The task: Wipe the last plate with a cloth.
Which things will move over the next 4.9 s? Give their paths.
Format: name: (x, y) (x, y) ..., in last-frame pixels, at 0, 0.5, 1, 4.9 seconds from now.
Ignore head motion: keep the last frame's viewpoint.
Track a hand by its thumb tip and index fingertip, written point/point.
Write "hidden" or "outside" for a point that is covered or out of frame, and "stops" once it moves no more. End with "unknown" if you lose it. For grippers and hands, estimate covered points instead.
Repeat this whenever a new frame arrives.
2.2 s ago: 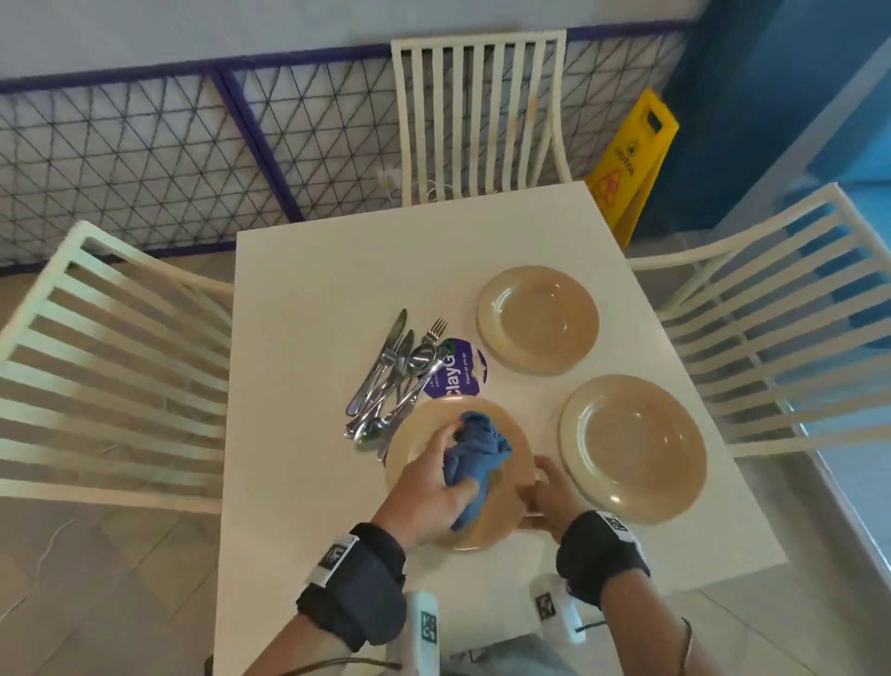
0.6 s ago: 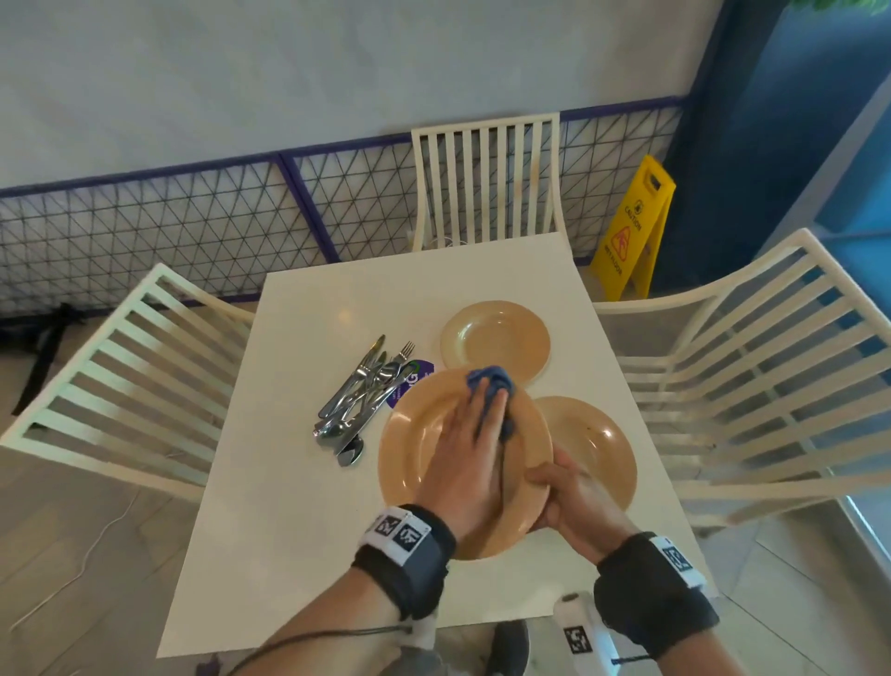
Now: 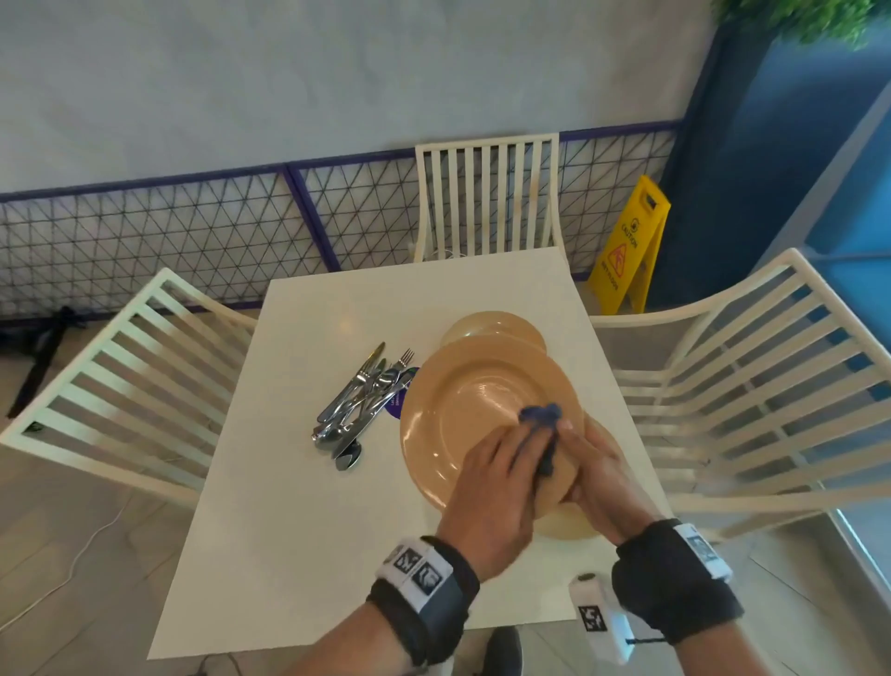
tan plate: (490, 425) (474, 443) (469, 436) hidden
blue cloth: (540, 429) (490, 417) (488, 440) hidden
left hand: (535, 484)/(544, 429) (524, 461)/(525, 390) (532, 484)/(534, 414) unknown
right hand: (559, 422)/(535, 411) (551, 438)/(528, 420) (551, 431)/(521, 416) unknown

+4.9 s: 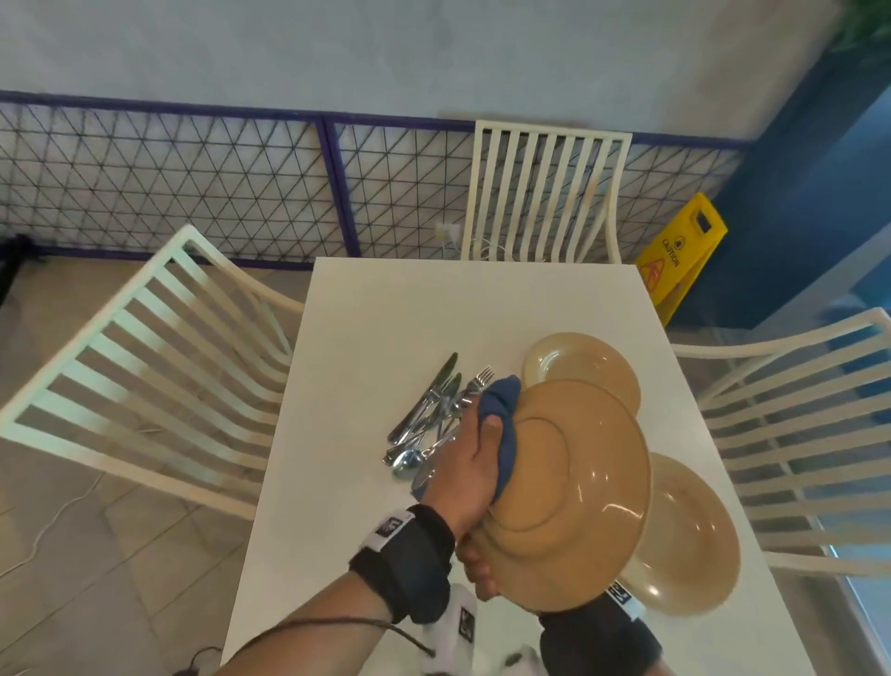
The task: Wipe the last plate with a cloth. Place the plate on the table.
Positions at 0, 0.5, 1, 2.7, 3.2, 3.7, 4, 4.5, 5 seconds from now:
tan plate: hidden hidden (524, 542) (505, 540) stops
tan plate: (582, 369) (582, 369) (582, 369) (582, 369) hidden hidden hidden (508, 294) (508, 294)

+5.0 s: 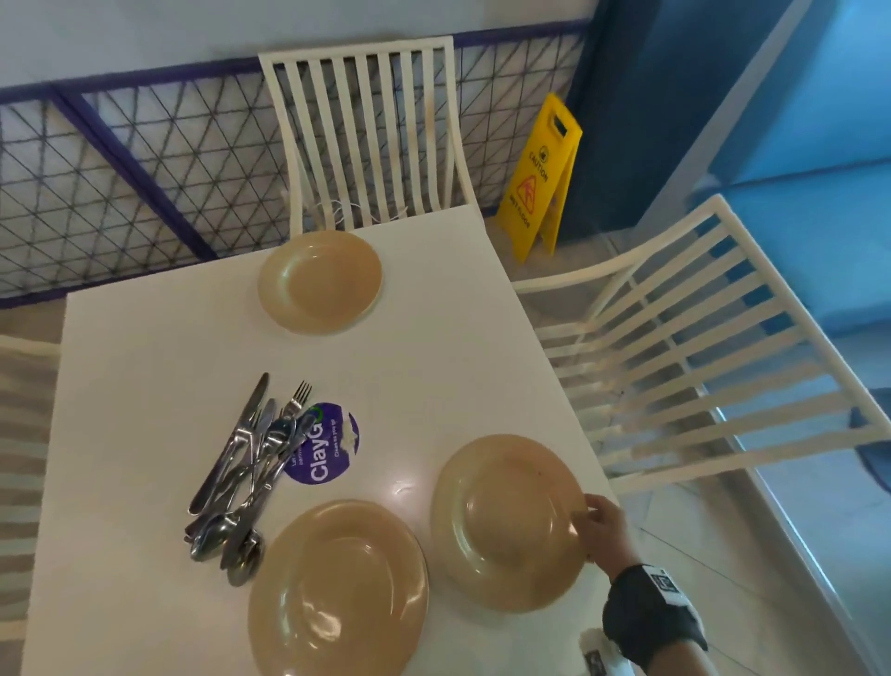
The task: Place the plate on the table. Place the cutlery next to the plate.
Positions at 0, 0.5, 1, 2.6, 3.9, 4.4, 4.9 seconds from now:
metal spoon: hidden hidden hidden hidden (489, 451) (448, 321) (441, 314)

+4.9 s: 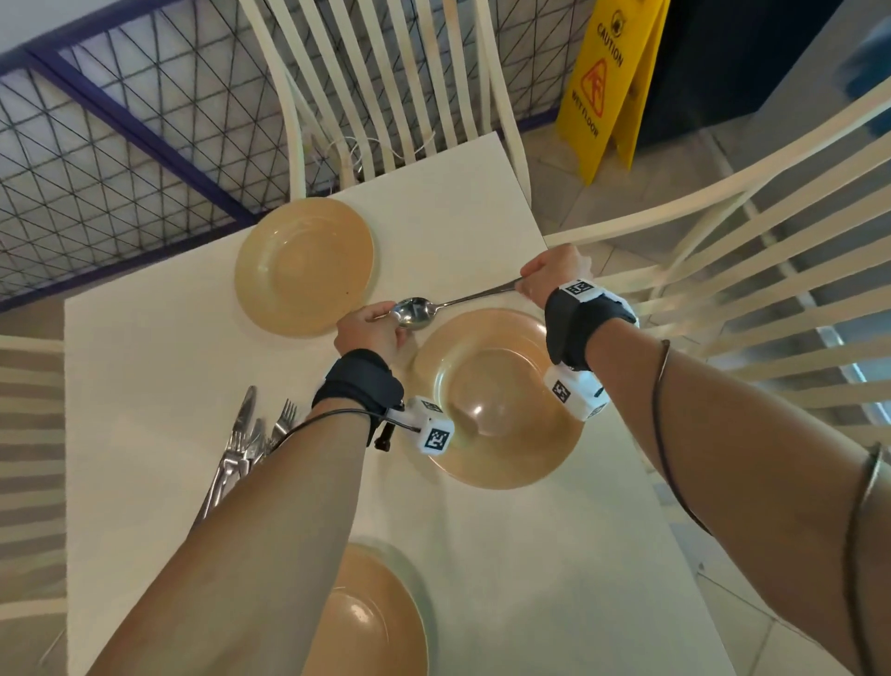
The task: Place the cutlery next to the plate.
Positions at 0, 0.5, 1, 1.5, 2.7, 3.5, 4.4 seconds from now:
metal fork: hidden hidden hidden hidden (417, 575) (546, 497) (548, 494)
left hand: (395, 320)/(396, 306) (403, 318)/(395, 309) (227, 468)/(243, 459) (227, 452)/(236, 433) (341, 589)/(340, 580) (478, 520)/(486, 512) (266, 528)/(276, 521)
right hand: (519, 284)/(519, 275) (528, 283)/(530, 270) (432, 404)/(425, 391) (346, 610)/(335, 600) (508, 572)/(500, 583) (618, 479)/(628, 489) (582, 535)/(585, 532)

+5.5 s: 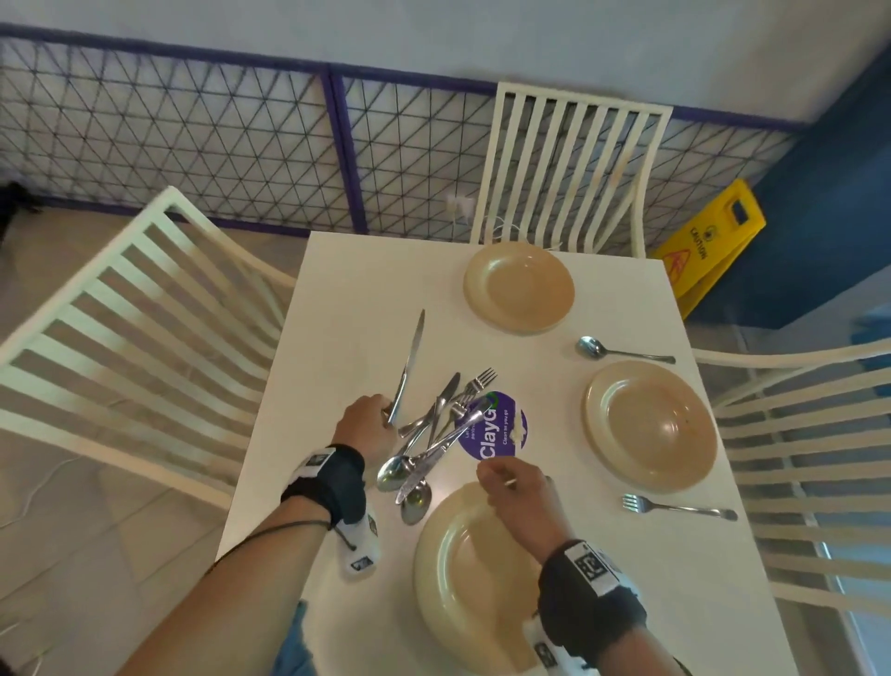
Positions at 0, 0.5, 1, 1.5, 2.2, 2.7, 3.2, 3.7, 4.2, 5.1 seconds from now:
tan plate: (519, 287) (519, 287) (519, 287) (519, 287) (519, 287) (519, 287) (519, 287) hidden hidden (476, 281)
metal table knife: (406, 368) (561, 443) (659, 579) (667, 543) stops
left hand: (389, 426)/(392, 417) (548, 532)/(540, 507) (612, 522)/(623, 517) (608, 530)/(630, 530) (610, 529)/(618, 523) (581, 455)/(585, 453) unknown
right hand: (482, 467)/(475, 471) (553, 475)/(537, 467) (680, 602)/(661, 604) (707, 548)/(696, 539) (703, 546)/(694, 536) (710, 566)/(704, 541) unknown

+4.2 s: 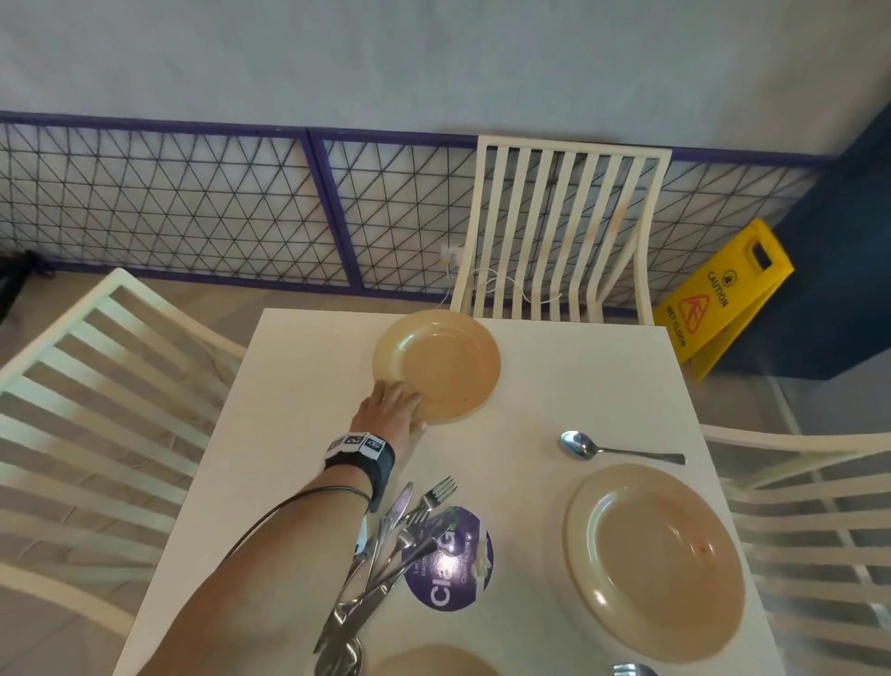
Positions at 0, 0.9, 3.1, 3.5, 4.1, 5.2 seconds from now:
metal fork: hidden hidden (380, 574) (380, 574) (380, 574) (423, 543)

